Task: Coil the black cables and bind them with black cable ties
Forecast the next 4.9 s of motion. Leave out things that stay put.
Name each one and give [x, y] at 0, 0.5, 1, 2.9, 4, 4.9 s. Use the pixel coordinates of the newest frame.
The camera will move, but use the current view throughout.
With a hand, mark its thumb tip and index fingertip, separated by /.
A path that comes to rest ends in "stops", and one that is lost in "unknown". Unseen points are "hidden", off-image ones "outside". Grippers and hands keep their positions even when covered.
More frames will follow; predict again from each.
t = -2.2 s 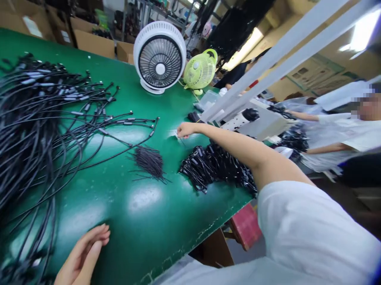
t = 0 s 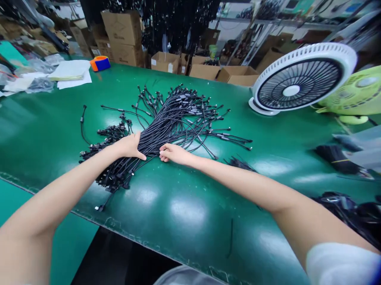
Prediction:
large bunch of black cables: [154, 133] [152, 119] [153, 115] [153, 128] stops
black cable: hidden hidden hidden outside [223, 276] [206, 212]
left hand: [146, 157]/[141, 134] [137, 136]/[138, 119] [124, 131]/[132, 115] outside/[133, 275] outside [176, 218]/[185, 214]
right hand: [161, 152]/[159, 153] [141, 164]/[141, 142] [152, 170]/[145, 160] outside [263, 255]/[259, 240] [289, 242]/[268, 223]

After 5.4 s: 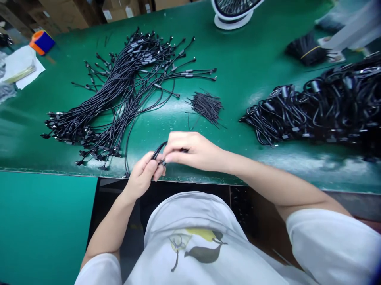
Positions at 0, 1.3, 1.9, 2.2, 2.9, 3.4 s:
black cable: [161, 154] [173, 171] [180, 178] [143, 161] [160, 156] [175, 150]
black cable tie: hidden hidden hidden hidden [198, 111] [171, 157]
left hand: [155, 160]/[164, 163] [175, 172]/[183, 180] [182, 176]/[184, 185] [155, 170]/[152, 176] [164, 163]/[168, 166] [169, 158]/[174, 151]
right hand: [165, 156]/[164, 156] [165, 139]/[163, 152] [178, 149]/[174, 160] [201, 152]/[193, 157] [196, 116]/[198, 118] [174, 162]/[172, 164]

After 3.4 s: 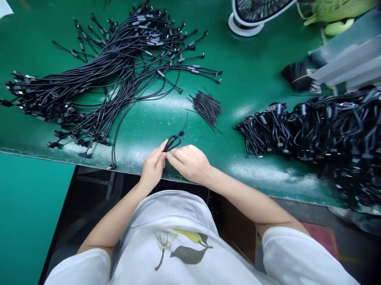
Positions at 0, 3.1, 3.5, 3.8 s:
black cable: [171, 146] [170, 170] [165, 150] [170, 150]
left hand: [164, 153]/[169, 147] [166, 156]/[169, 152] [164, 145]/[167, 139] [180, 157]/[179, 146]
right hand: [169, 158]/[165, 160] [158, 162]/[166, 165] [170, 150]/[168, 157] [174, 151]/[173, 148]

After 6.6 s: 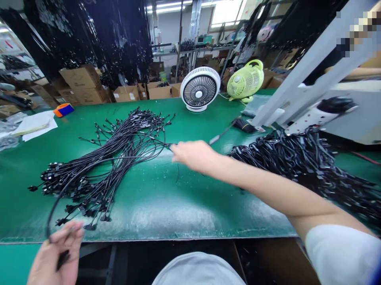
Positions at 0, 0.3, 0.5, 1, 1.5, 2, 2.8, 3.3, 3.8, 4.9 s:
black cable: [110, 159] [159, 202] [148, 206] [139, 194] [151, 218] [159, 204] [165, 207] [169, 219] [172, 218] [178, 210]
left hand: [66, 237]/[86, 227] [151, 219]/[159, 221] [129, 220]/[137, 227] [121, 211]/[131, 207] [146, 210]/[152, 210] [155, 211]/[159, 224] [165, 214]/[167, 227] [171, 219]/[179, 230] [173, 217]/[179, 228] [178, 216]/[177, 226]
right hand: [172, 160]/[176, 156] [169, 186]/[171, 184] [183, 177]/[181, 175] [191, 184]/[183, 180] [175, 232]/[172, 235] [162, 190]/[166, 202] [155, 191]/[155, 193] [156, 192]/[157, 197] [166, 175]/[163, 196] [173, 179]/[170, 185]

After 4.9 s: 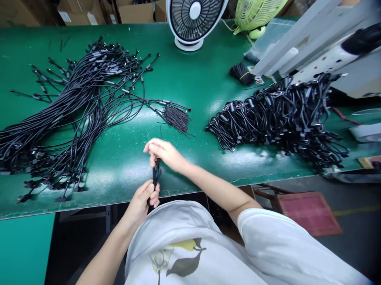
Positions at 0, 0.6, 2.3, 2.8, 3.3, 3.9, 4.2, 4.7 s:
black cable: [155, 178] [144, 164] [138, 163] [139, 157] [152, 162] [147, 172] [148, 171] [146, 167]
black cable tie: hidden [149, 164] hidden hidden [153, 163] [149, 171] [149, 171] [148, 167]
left hand: [156, 182]/[156, 189] [145, 170]/[149, 163] unknown
right hand: [151, 144]/[148, 151] [150, 163]/[151, 163] [140, 161]/[144, 163] [146, 172]/[149, 172] [152, 163]/[154, 165] [155, 170]/[160, 164] [154, 172]/[155, 169] [154, 171]/[155, 171]

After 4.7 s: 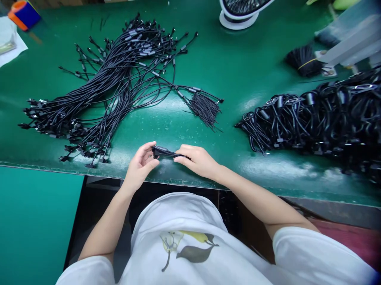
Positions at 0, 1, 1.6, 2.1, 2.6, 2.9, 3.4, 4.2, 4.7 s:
black cable: [167, 153] [168, 150] [199, 141] hidden hidden hidden hidden hidden hidden
black cable: hidden hidden hidden hidden [121, 135] [106, 138] [123, 143] [127, 148] [129, 145]
black cable tie: [168, 154] [170, 150] [200, 142] hidden hidden hidden hidden hidden hidden
left hand: [159, 160]/[155, 144] [158, 143]/[153, 140] [163, 143]/[161, 132] [125, 140]/[117, 128] [109, 164]/[114, 154] [95, 177]/[104, 167] [120, 157]/[117, 147] [123, 164]/[133, 159] [93, 154]/[99, 150]
right hand: [174, 158]/[174, 159] [177, 159]/[173, 149] [210, 148]/[208, 142] [277, 117]/[293, 102] [138, 132]/[133, 125] [127, 117]/[120, 111] [141, 97]/[141, 98] [153, 146]/[154, 144] [188, 144]/[178, 138]

